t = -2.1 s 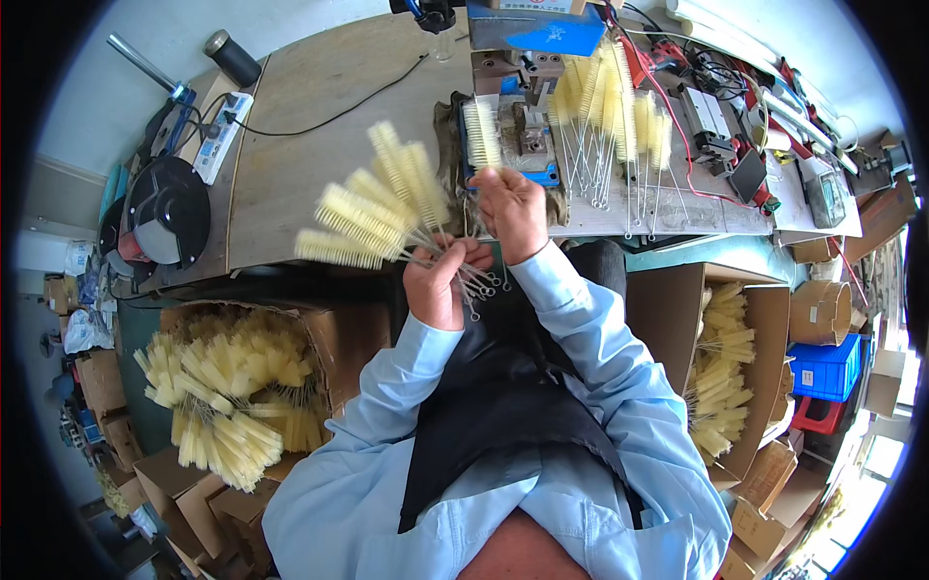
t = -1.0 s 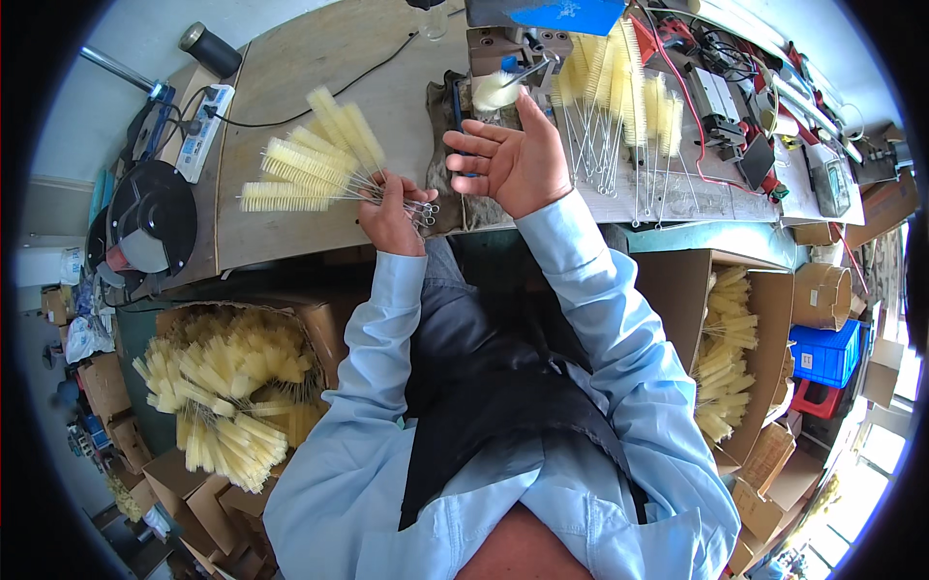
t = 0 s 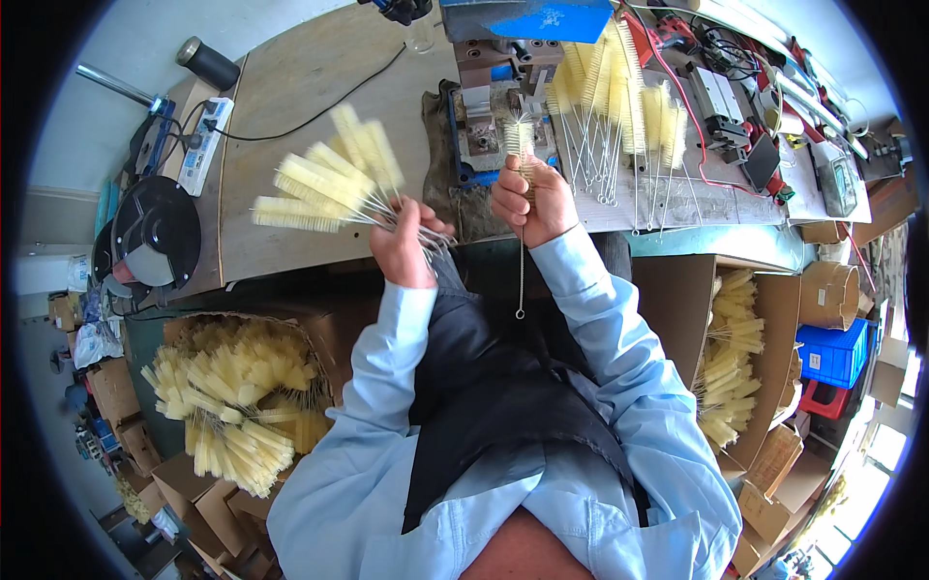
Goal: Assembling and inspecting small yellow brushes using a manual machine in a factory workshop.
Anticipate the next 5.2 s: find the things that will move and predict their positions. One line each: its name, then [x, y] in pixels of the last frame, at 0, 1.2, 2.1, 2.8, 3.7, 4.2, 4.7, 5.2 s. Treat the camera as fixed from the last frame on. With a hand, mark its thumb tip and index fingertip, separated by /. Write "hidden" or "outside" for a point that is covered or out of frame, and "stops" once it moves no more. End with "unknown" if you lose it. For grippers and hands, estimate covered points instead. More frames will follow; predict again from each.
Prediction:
fanned bunch of yellow brushes: [343, 186] [320, 166] [325, 162] [325, 160] [327, 155] [325, 156] [333, 164] [394, 241]
small bunch of yellow brushes: [663, 132] [663, 132] [657, 133] [678, 140] [697, 132] [622, 67] hidden hidden
yellow wire-handled brush: [520, 165] [542, 155] hidden hidden hidden hidden hidden hidden
left hand: [411, 200]/[409, 201] [377, 173]/[383, 179] [384, 171]/[384, 175] [385, 171]/[385, 173] [388, 170]/[388, 172] [387, 170]/[391, 173] [397, 182]/[403, 187] [470, 276]/[481, 273]
right hand: [527, 148]/[515, 162] [546, 138]/[527, 153] [640, 153]/[680, 134] [669, 165]/[695, 138] [687, 161]/[702, 148] [625, 70]/[635, 71] [574, 165]/[566, 160] [488, 188]/[479, 206]

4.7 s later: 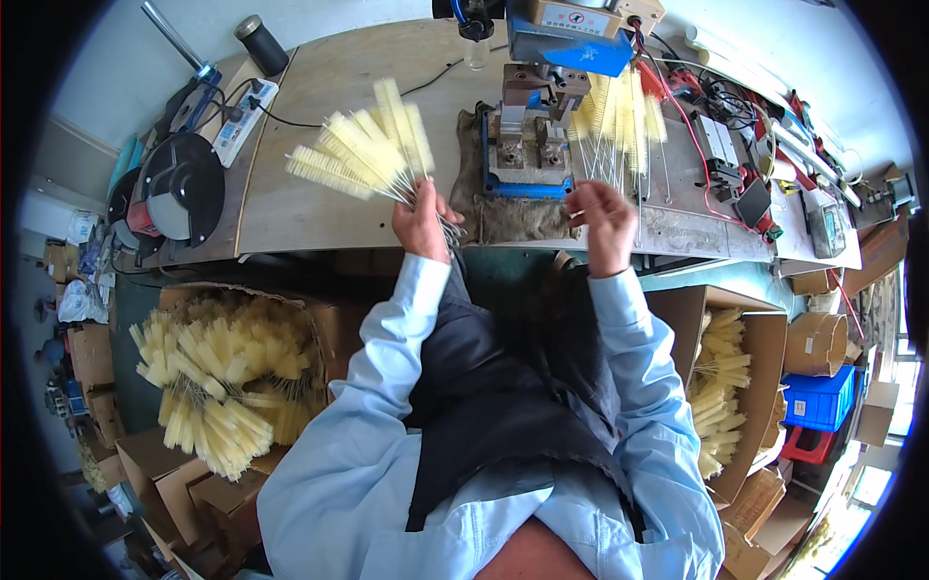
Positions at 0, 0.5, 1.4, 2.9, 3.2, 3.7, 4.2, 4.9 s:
fanned bunch of yellow brushes: [374, 155] [422, 230] [352, 159] stops
yellow wire-handled brush: hidden [519, 193] [502, 147] [551, 165] [552, 165] [550, 164] [549, 165] [559, 168]
yellow wire-handled brush: hidden hidden [387, 113] [392, 112] [393, 113] [401, 115] [415, 112] [421, 111]
left hand: [429, 182]/[433, 187] [487, 271]/[495, 271] [415, 177]/[419, 179] [406, 172]/[417, 173] [407, 172]/[417, 173] [405, 171]/[411, 164] [411, 170]/[419, 167] [416, 175]/[419, 174]
right hand: [586, 186]/[580, 182] [511, 196]/[500, 213] [548, 140]/[509, 160] [563, 168]/[546, 182] [561, 165]/[546, 180] [557, 161]/[546, 179] [555, 164]/[543, 181] [563, 164]/[550, 181]

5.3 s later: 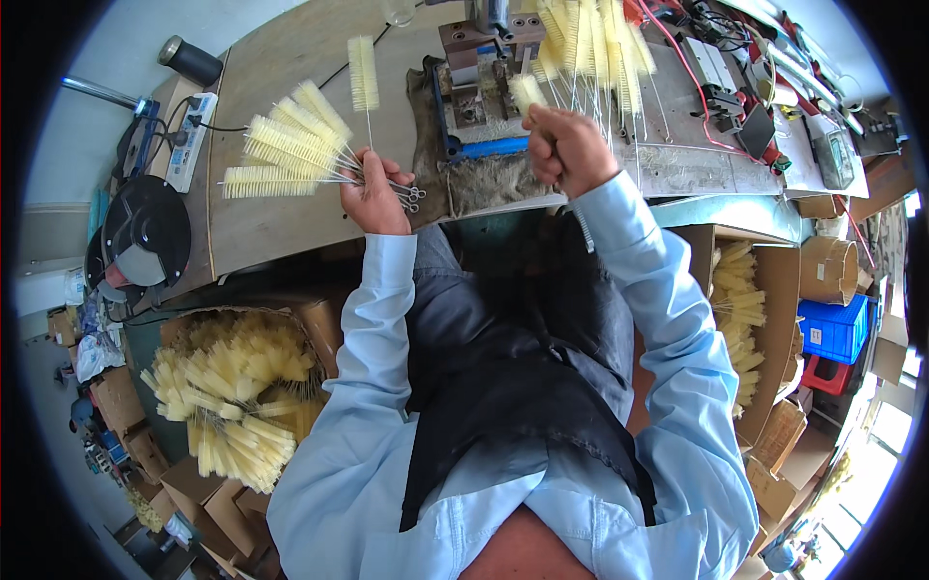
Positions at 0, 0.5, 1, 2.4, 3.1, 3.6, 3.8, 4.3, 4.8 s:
fanned bunch of yellow brushes: [300, 148] [297, 155] [361, 218] [293, 154] [294, 149] [293, 149] [291, 144] [306, 137] [369, 164]
yellow wire-handled brush: [533, 113] [618, 48] hidden hidden hidden hidden hidden hidden hidden
yellow wire-handled brush: [364, 83] [367, 81] [411, 142] [468, 120] [523, 112] [524, 111] [525, 111] [623, 43] hidden
left hand: [369, 153]/[373, 152] [368, 158]/[373, 157] [444, 240]/[446, 231] [363, 158]/[363, 153] [365, 156]/[366, 152] [360, 155]/[363, 151] [342, 159]/[356, 146] [331, 157]/[357, 140] [433, 207]/[454, 190]
right hand: [537, 105]/[527, 124] [606, 63]/[616, 75] [425, 154]/[420, 165] [495, 75]/[446, 113] [535, 114]/[510, 132] [534, 107]/[520, 130] [534, 105]/[521, 130] [616, 52]/[622, 54] [418, 142]/[419, 151]

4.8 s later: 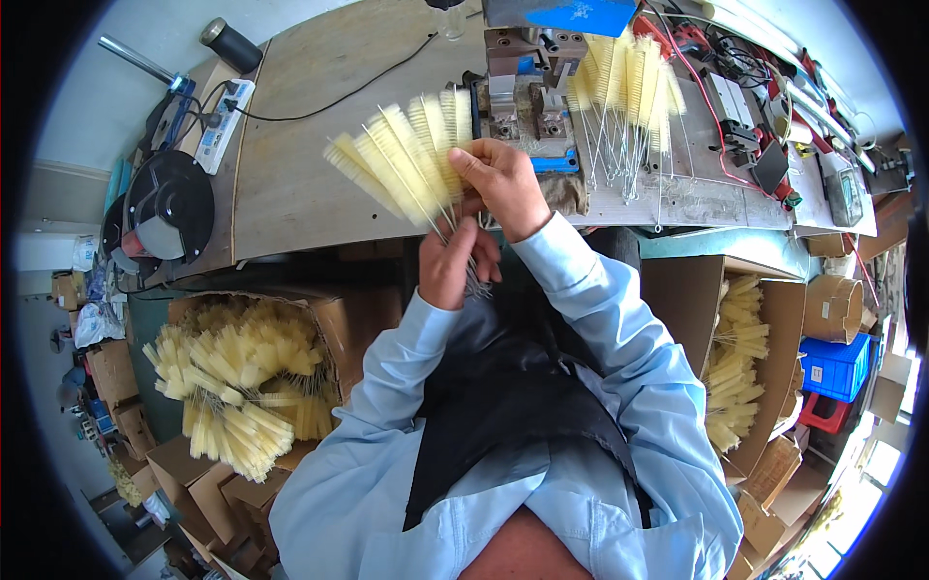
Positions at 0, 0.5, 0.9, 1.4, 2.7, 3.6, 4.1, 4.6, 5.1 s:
fanned bunch of yellow brushes: [406, 168] [393, 256] [328, 165] [333, 142] [338, 141] [347, 137] [427, 184] [332, 211] [341, 166]
yellow wire-handled brush: [459, 136] [505, 139] [495, 99] [499, 132] [556, 137] [651, 77] hidden hidden hidden
yellow wire-handled brush: hidden hidden hidden hidden hidden hidden [484, 141] [506, 135] [510, 128]
left hand: [464, 215]/[483, 202] [464, 277]/[476, 274] [403, 176]/[414, 173] [401, 157]/[410, 153] [402, 156]/[411, 157] [396, 161]/[406, 144] [493, 227]/[494, 219] [397, 212]/[408, 204] [405, 173]/[414, 167]
right hand: [456, 152]/[455, 161] [510, 135]/[490, 154] [529, 105]/[496, 126] [536, 93]/[475, 123] [560, 123]/[554, 131] [638, 80]/[632, 87] [467, 157]/[478, 162] [501, 121]/[479, 145] [544, 109]/[480, 143]

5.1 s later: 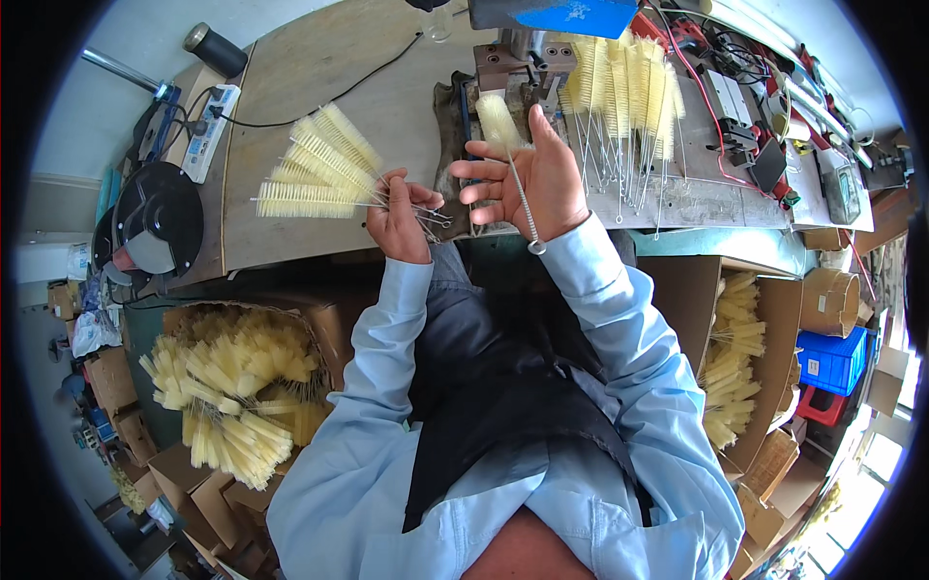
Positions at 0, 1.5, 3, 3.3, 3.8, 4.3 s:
fanned bunch of yellow brushes: [328, 174] [332, 169] [339, 157] [404, 180] [335, 235] [316, 179]
yellow wire-handled brush: [501, 132] [546, 137] [655, 68] hidden hidden hidden
yellow wire-handled brush: hidden hidden hidden [461, 153] [495, 138] [483, 107]
left hand: [393, 180]/[403, 172] [396, 178]/[404, 172] [394, 173]/[401, 156] [462, 217]/[478, 209] [401, 239]/[429, 235] [377, 182]/[398, 176]
right hand: [537, 111]/[470, 147] [553, 133]/[539, 155] [642, 69]/[639, 74] [511, 147]/[508, 149] [492, 126]/[474, 152] [539, 99]/[477, 139]

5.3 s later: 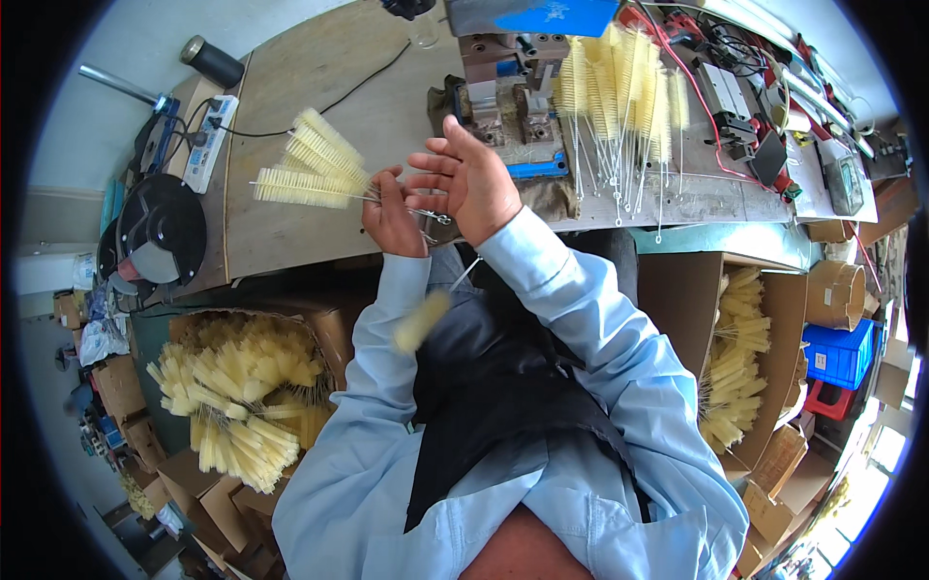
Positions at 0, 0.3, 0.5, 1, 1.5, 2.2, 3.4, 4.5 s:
fanned bunch of yellow brushes: [321, 170] [312, 183] [340, 157] [407, 209] [420, 224] [337, 185] [347, 173] [356, 164]
yellow wire-handled brush: [428, 315] [501, 254] stops
yellow wire-handled brush: hidden hidden hidden [494, 152] [483, 142] [485, 132] [541, 137] [600, 108]
left hand: [382, 174]/[397, 169] [379, 178]/[393, 173] [388, 181]/[409, 172] [447, 247]/[479, 243] [456, 249]/[471, 234] [369, 191]/[393, 186] [379, 184]/[404, 182] [388, 178]/[405, 177]
right hand: [459, 122]/[432, 147] [443, 285]/[442, 283] [465, 282]/[464, 281] [479, 165]/[468, 180] [481, 156]/[463, 168] [511, 126]/[485, 145] [553, 142]/[525, 166] [597, 115]/[581, 136]

